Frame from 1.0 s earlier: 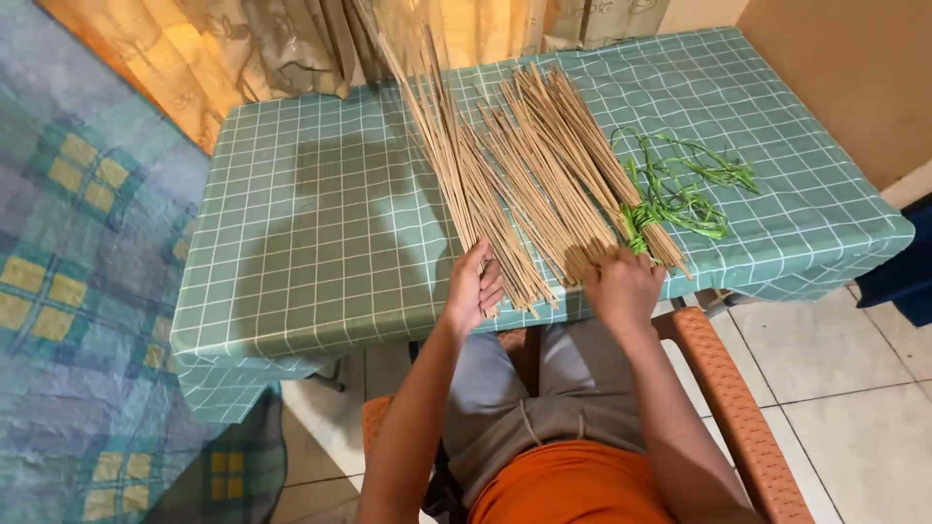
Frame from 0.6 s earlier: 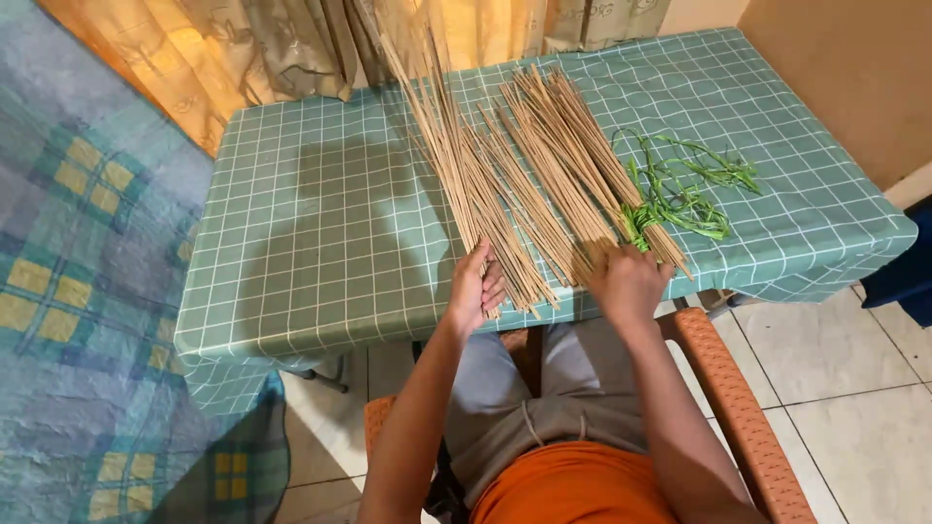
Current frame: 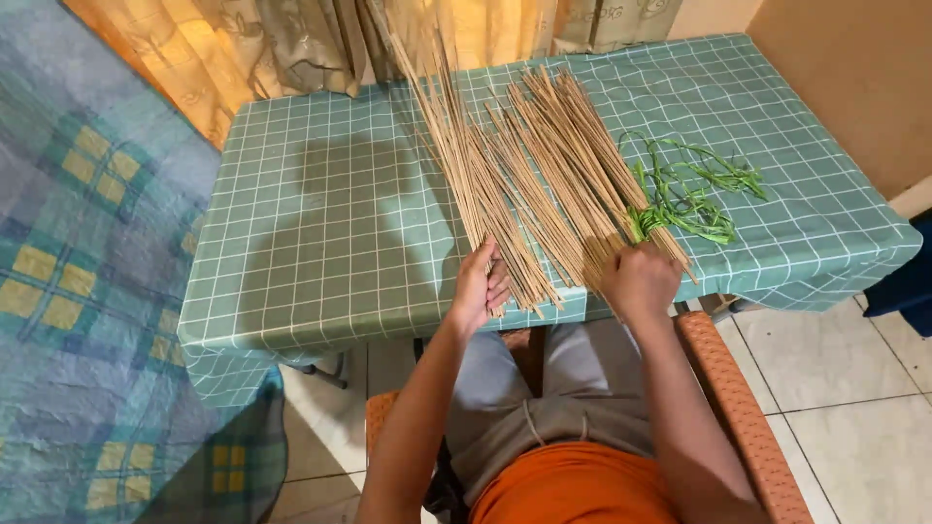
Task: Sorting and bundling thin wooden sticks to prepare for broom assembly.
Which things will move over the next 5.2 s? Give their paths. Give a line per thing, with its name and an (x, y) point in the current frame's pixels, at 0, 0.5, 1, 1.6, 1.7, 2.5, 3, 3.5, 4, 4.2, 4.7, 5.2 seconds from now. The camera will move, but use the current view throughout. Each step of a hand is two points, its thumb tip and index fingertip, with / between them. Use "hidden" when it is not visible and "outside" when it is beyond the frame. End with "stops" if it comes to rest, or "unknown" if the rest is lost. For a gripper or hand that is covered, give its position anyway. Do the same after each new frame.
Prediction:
bunch of thin wooden sticks: (450, 154) (460, 158) (452, 153) (437, 162) (434, 162) (450, 159) (456, 158) (460, 153) (484, 159) (485, 161) (458, 163) (457, 151)
thin wooden stick: hidden (592, 161) (465, 178) hidden hidden hidden hidden hidden hidden hidden hidden hidden
thin wooden stick: hidden hidden hidden hidden hidden hidden hidden (591, 136) (493, 188) (494, 196) hidden hidden
left hand: (487, 235)/(496, 255) (486, 234)/(499, 254) (506, 241)/(506, 253) (472, 228)/(483, 263) (473, 229)/(484, 262) (487, 231)/(488, 267) (493, 233)/(491, 266) (493, 234)/(494, 264) (525, 254)/(514, 263) (524, 251)/(517, 271) (495, 231)/(499, 259) (501, 236)/(490, 249)
right hand: (617, 263)/(626, 267) (622, 242)/(615, 239) (505, 307)/(501, 313) (513, 371)/(520, 344) (514, 361)/(520, 336) (522, 354)/(515, 335) (587, 282)/(599, 279) (609, 247)/(605, 245) (507, 301)/(506, 301) (505, 310)/(513, 301) (508, 353)/(517, 321) (497, 313)/(510, 291)

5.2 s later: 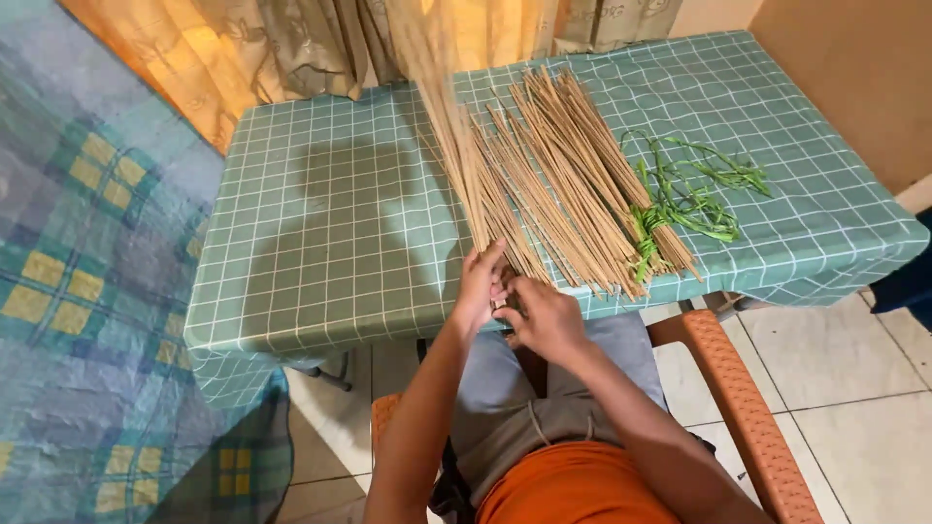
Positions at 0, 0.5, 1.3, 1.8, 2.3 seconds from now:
thin wooden stick: hidden hidden hidden (584, 164) (477, 211)
right hand: (499, 314)/(511, 292) (544, 266)/(538, 252) (609, 261)/(618, 227) (597, 250)/(589, 229) (506, 294)/(510, 297)

